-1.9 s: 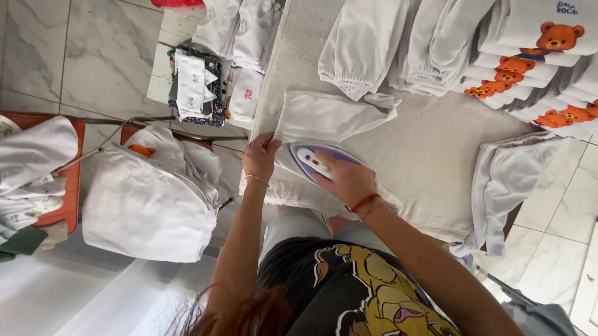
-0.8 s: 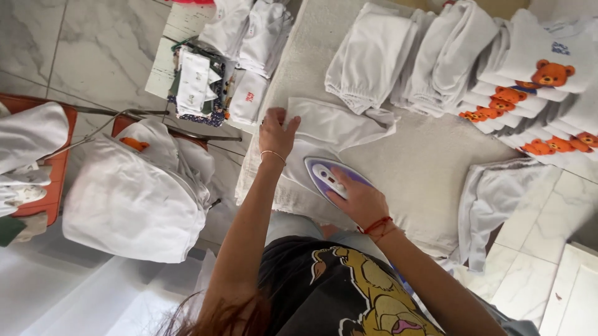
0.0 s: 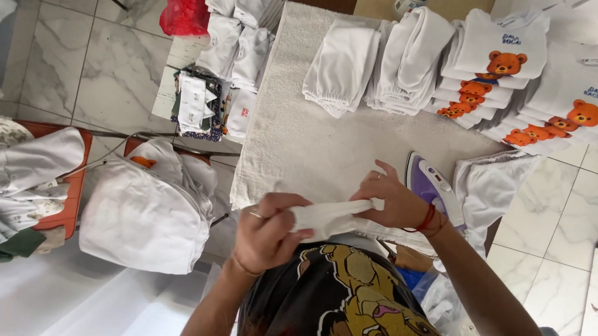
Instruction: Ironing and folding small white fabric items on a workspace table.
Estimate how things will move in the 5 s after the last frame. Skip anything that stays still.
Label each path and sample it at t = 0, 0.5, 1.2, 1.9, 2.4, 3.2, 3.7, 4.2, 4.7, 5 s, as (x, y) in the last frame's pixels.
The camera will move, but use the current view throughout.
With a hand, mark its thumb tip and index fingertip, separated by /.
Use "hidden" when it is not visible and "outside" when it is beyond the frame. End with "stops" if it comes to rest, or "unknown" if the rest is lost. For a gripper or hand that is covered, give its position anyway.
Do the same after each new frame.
purple and white iron: (435, 189) (435, 189) (435, 189) (375, 199) (368, 196) (322, 152) (320, 153) (328, 168) (307, 158) (305, 162)
white baby pants: (327, 217) (310, 169) (311, 166) (312, 167) (306, 165) (284, 165) (283, 166) (282, 166) (278, 180) (285, 188)
left hand: (307, 229)/(291, 229) (300, 117)/(287, 122) (356, 182)/(366, 169) (306, 133)/(285, 124) (291, 120)/(283, 124) (268, 154)/(263, 167) (281, 179)/(267, 190) (264, 190)/(262, 202) stops
right hand: (351, 214)/(350, 205) (379, 197)/(380, 196) (380, 212)/(386, 214) (367, 202)/(374, 184) (359, 196)/(371, 176) (306, 150)/(316, 131) (301, 151)/(312, 132) (317, 189)/(301, 176) (296, 168)/(289, 150) (286, 179)/(277, 163)

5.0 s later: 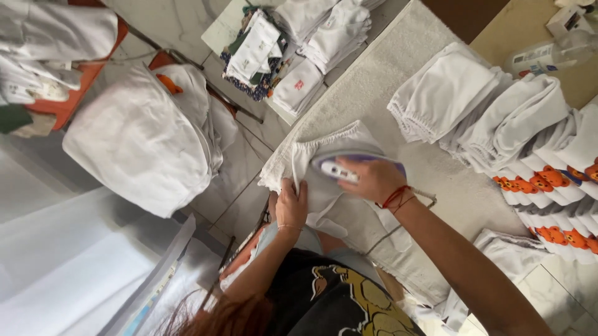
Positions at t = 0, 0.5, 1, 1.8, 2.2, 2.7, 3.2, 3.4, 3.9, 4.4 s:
purple and white iron: (357, 170) (431, 217) (463, 237) stops
white baby pants: (325, 187) (348, 172) (383, 223) (355, 187) (350, 188) (350, 186) (380, 210) (379, 215) (371, 208) (385, 200)
left hand: (304, 182)/(295, 191) (332, 151)/(323, 131) (440, 260)/(417, 225) (335, 162)/(321, 151) (330, 159)/(312, 156) (329, 174)/(306, 156) (386, 271)/(411, 251) (372, 235)/(377, 235) (351, 204)/(348, 209) (382, 189)/(367, 181)
right hand: (339, 181)/(336, 161) (430, 203)/(445, 192) (376, 242)/(402, 207) (407, 231)/(408, 228) (404, 238)/(408, 236) (376, 223)/(377, 221) (429, 235)/(407, 223) (411, 235)/(411, 233) (401, 223)/(407, 229) (416, 227)/(409, 224)

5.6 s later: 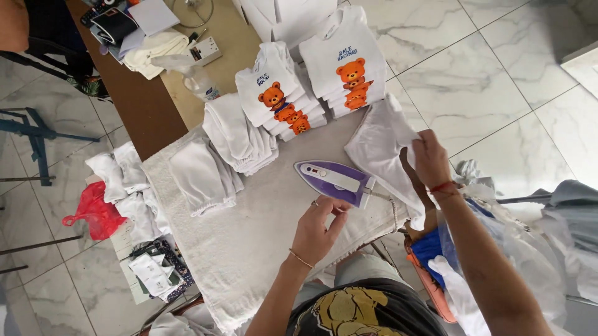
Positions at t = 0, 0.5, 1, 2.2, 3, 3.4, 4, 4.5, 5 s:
purple and white iron: (336, 182) (336, 182) (336, 182) (330, 209) (322, 240) (250, 273) (311, 212) (303, 217) (303, 217)
white baby pants: (385, 149) (405, 206) (275, 226) (254, 249) (244, 250) (237, 244) (252, 246) (239, 328) (244, 264)
left hand: (343, 213)/(347, 208) (398, 241)/(403, 226) (277, 243)/(258, 211) (230, 266)/(230, 267) (223, 277)/(223, 275) (222, 275)/(222, 275) (216, 241)/(212, 249) outside (206, 245)/(197, 247)
right hand: (415, 142)/(414, 140) (453, 153)/(471, 122) (316, 257)/(322, 231) (317, 226)/(312, 201) (320, 257)/(308, 234) (252, 287)/(236, 271) (315, 212)/(301, 188) (287, 278)/(283, 260) (315, 228)/(309, 225)

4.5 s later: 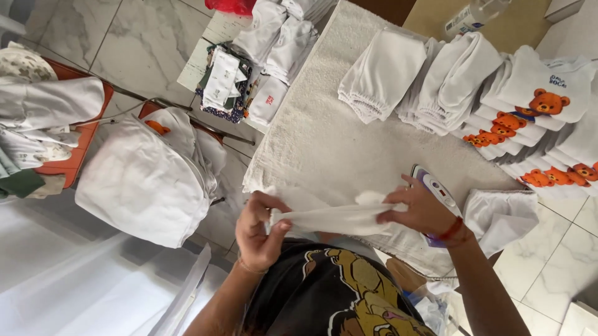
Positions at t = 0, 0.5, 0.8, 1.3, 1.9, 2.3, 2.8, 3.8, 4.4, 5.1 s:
purple and white iron: (437, 201) (437, 201) (437, 201) (434, 198) (351, 168) (384, 206) (338, 151) (315, 154) (316, 157) (343, 159)
white baby pants: (332, 217) (328, 169) (332, 167) (322, 165) (310, 169) (318, 158) (299, 167) (292, 182) (291, 184) (303, 177)
left hand: (288, 221)/(268, 228) (327, 122)/(318, 115) (321, 118)/(315, 109) (377, 225)/(396, 203) (315, 136)/(300, 126) (303, 129)/(293, 123) (274, 178)/(271, 189) (268, 190)/(272, 197) (264, 193)/(268, 198) (288, 160)/(277, 150)
right hand: (374, 223)/(381, 207) (397, 210)/(396, 203) (400, 210)/(400, 208) (428, 207)/(459, 201) (342, 172)/(352, 153) (382, 209)/(392, 189) (328, 152)/(335, 130) (308, 164)/(292, 145) (299, 166)/(286, 144) (327, 163)/(327, 140)

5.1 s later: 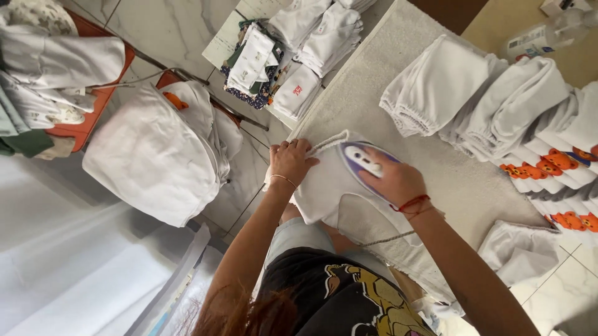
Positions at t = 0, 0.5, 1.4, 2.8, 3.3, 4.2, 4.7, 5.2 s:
purple and white iron: (372, 169) (457, 216) (468, 228) stops
white baby pants: (329, 182) (409, 214) (532, 278) (367, 195) (365, 188) (397, 208) (443, 145) (450, 84)
left hand: (315, 162)/(306, 150) (388, 228)/(372, 220) (524, 317)/(541, 262) (317, 148)/(308, 144) (318, 151)/(306, 139) (380, 196)/(382, 182) (484, 115)/(460, 92) (459, 115)/(466, 86)
right hand: (361, 175)/(365, 150) (453, 217)/(481, 207) (512, 294)/(546, 294) (420, 212)/(419, 212) (352, 216)/(366, 211) (419, 218)/(432, 213) (443, 176)/(444, 171) (461, 168)/(462, 155)

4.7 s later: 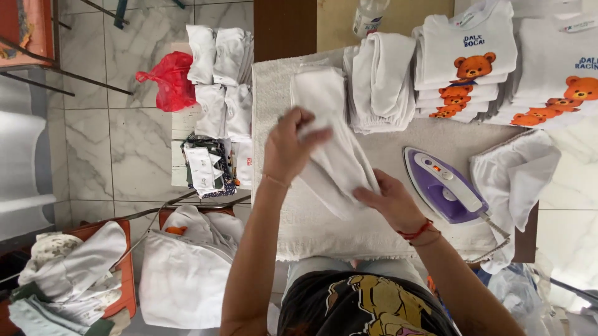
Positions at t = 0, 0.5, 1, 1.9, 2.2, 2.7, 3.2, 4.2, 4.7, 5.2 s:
white baby pants: (336, 163) (325, 102) (323, 112) stops
white baby pants: (516, 175) (516, 175) (523, 186) (493, 239) (467, 241) (422, 213) (341, 195) (319, 198) stops
left hand: (334, 133)/(315, 121) (347, 120)/(336, 96) (467, 180)/(481, 174) (560, 299)/(544, 248) (536, 328)/(505, 260) (447, 260)/(435, 220) (311, 212)/(309, 213) (387, 250)/(383, 237) (388, 236)/(381, 232) (389, 246)/(388, 235)
right hand: (352, 188)/(359, 176) (372, 163)/(372, 148) (539, 194)/(543, 189) (441, 286)/(481, 242) (430, 258)/(456, 229) (447, 230)/(450, 222) (441, 252)/(437, 250) (408, 237)/(413, 242) (393, 234)/(396, 231) (410, 218)/(402, 218)

